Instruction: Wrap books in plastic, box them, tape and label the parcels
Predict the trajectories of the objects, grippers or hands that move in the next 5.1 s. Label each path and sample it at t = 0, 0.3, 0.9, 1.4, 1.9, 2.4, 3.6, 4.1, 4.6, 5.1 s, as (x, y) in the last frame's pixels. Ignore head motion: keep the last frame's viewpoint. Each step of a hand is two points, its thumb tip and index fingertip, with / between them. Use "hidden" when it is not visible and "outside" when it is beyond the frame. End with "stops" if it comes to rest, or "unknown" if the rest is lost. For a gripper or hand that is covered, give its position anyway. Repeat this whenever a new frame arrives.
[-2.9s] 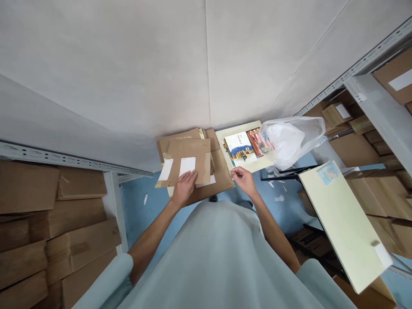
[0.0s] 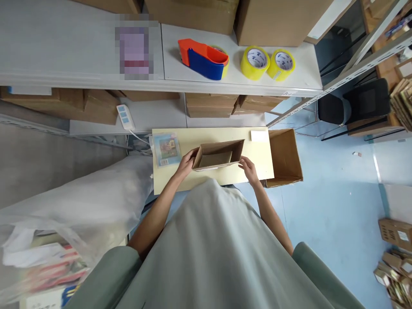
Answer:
small cardboard box with white labels: (218, 156) (220, 159) (225, 152) (221, 153) (222, 154) (222, 156) (221, 155) (223, 156) (221, 152) (221, 152)
left hand: (200, 156)/(203, 149) (201, 156)/(202, 154) (215, 154)/(208, 151) (209, 152)/(202, 152) (210, 165)/(201, 152) (205, 157)/(203, 148) (204, 154)/(205, 154) (206, 154)/(206, 155) (205, 124)/(207, 122) (196, 104)/(205, 102)
right hand: (241, 158)/(237, 157) (244, 151)/(236, 149) (246, 147)/(239, 146) (240, 149)/(236, 149) (244, 162)/(241, 151) (239, 153)/(240, 144) (241, 151)/(239, 153) (242, 152)/(239, 154) (255, 117)/(252, 111) (195, 65)/(203, 56)

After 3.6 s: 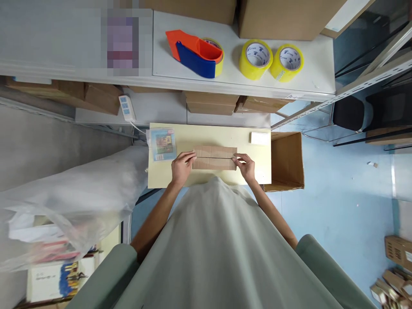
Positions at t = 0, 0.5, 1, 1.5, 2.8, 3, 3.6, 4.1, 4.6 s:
orange and blue tape dispenser: (196, 55) (196, 55) (196, 55) (191, 51) (195, 165) (194, 169) (196, 175) (205, 162) (193, 157)
left hand: (196, 156)/(197, 156) (197, 156)/(198, 156) (193, 127)/(197, 125) (178, 108)/(189, 106) (157, 158)/(168, 158) (165, 163)/(171, 160) (177, 166)/(181, 169) (184, 158)/(188, 161) unknown
right hand: (234, 157)/(233, 157) (236, 157)/(233, 158) (247, 125)/(247, 117) (187, 61)/(198, 50) (188, 179)/(200, 160) (187, 181)/(199, 163) (187, 178)/(209, 178) (193, 161)/(218, 165) (181, 156)/(205, 159)

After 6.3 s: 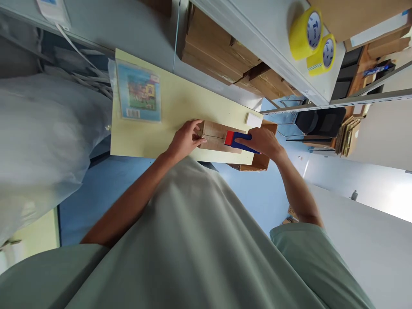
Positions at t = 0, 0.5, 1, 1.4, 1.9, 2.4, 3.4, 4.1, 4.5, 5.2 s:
small cardboard box with white labels: (218, 137) (220, 138) (223, 139) (234, 142) (233, 143) (229, 139) (227, 136) (227, 135) (233, 139) (233, 139)
orange and blue tape dispenser: (240, 141) (236, 143) (248, 148) (259, 152) (257, 154) (262, 153) (249, 147) (259, 124) (277, 1) outside
left hand: (204, 141)/(204, 124) (207, 130)/(203, 131) (204, 127)/(203, 130) (218, 128)/(214, 131) (217, 129)/(214, 130) (209, 126)/(207, 125) (208, 126)/(204, 128) (202, 123)/(201, 114) (257, 42)/(267, 26) (199, 113)/(198, 106)
right hand: (237, 139)/(250, 144) (236, 141)/(243, 145) (248, 147)/(253, 152) (258, 151)/(264, 157) (258, 152)/(262, 158) (260, 153)/(266, 158) (248, 148)/(250, 151) (260, 127)/(257, 127) (271, 24)/(276, 14) (266, 92)/(265, 79)

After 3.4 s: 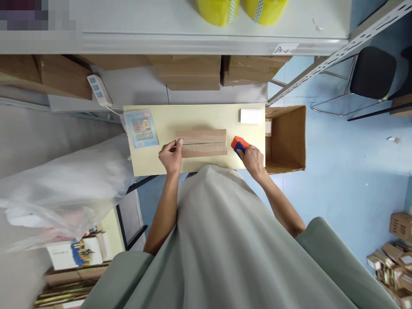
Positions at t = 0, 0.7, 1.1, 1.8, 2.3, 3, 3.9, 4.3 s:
small cardboard box with white labels: (202, 143) (192, 144) (187, 148) (187, 148) (199, 143) (201, 144) (199, 137) (200, 136)
orange and blue tape dispenser: (241, 148) (224, 121) outside outside stops
left hand: (180, 139)/(182, 141) (170, 139)/(169, 131) (95, 49)/(96, 25) (157, 132)/(157, 126) (195, 142)/(183, 144) (198, 139)/(182, 139) (185, 159)/(187, 157) (178, 142)/(179, 135)
right hand: (240, 150)/(246, 152) (222, 125)/(232, 124) (133, 13)/outside (184, 86)/(187, 70) (206, 141)/(221, 137) (207, 138)/(224, 134) (220, 150)/(223, 154) (220, 136)/(223, 137)

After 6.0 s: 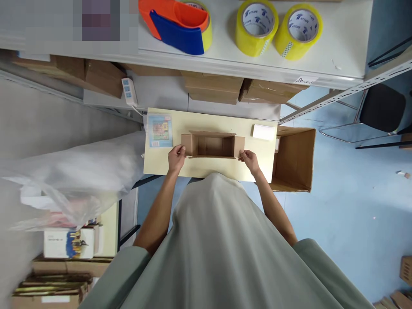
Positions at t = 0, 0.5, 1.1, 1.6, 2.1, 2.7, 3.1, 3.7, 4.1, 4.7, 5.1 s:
blue book in plastic wrap: (160, 130) (160, 130) (155, 131) (164, 134) (164, 136) (151, 134) (174, 128) (212, 141) (222, 149) (222, 149) (211, 144)
left hand: (186, 144)/(185, 146) (170, 143)/(173, 141) (150, 139)/(149, 137) (157, 143)/(157, 138) (158, 145)/(160, 141) (135, 134)/(147, 128) (157, 131)/(166, 120) (199, 135)/(208, 133) (212, 145)/(219, 144) (213, 149)/(219, 146) (201, 153)/(183, 137)
right hand: (240, 148)/(241, 156) (240, 142)/(244, 140) (154, 136)/(161, 135) (169, 138)/(171, 139) unknown

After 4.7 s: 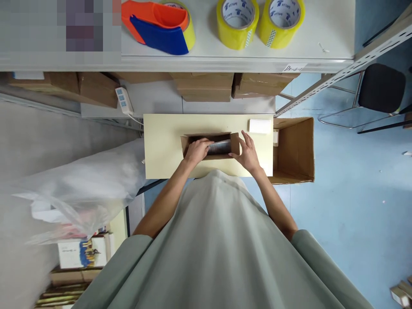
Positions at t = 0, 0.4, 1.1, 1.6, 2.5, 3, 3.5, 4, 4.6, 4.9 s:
small cardboard box with white labels: (214, 146) (210, 146) (211, 143) (211, 144) (196, 149) (191, 150) (187, 151) stops
orange and blue tape dispenser: (158, 27) (158, 27) (158, 27) (158, 27) (158, 27) (158, 27) (156, 31) (166, 34) (167, 131) (165, 139)
blue book in plastic wrap: (219, 147) (207, 142) (207, 142) hidden hidden hidden hidden hidden hidden hidden
left hand: (210, 148)/(216, 144) (199, 153)/(179, 138) (196, 151)/(189, 136) (194, 149)/(194, 139) (179, 150)/(178, 146) (177, 148)/(175, 145) (120, 82)/(127, 73) (98, 99)/(111, 95) (107, 128)/(123, 120) (121, 134)/(135, 135)
right hand: (227, 152)/(234, 135) (229, 150)/(234, 142) (225, 147)/(229, 145) (229, 145)/(236, 131) (215, 149)/(215, 147) (208, 144)/(213, 146) (147, 44)/(162, 22) (149, 46)/(171, 33) (156, 145)/(168, 120) (154, 153)/(165, 130)

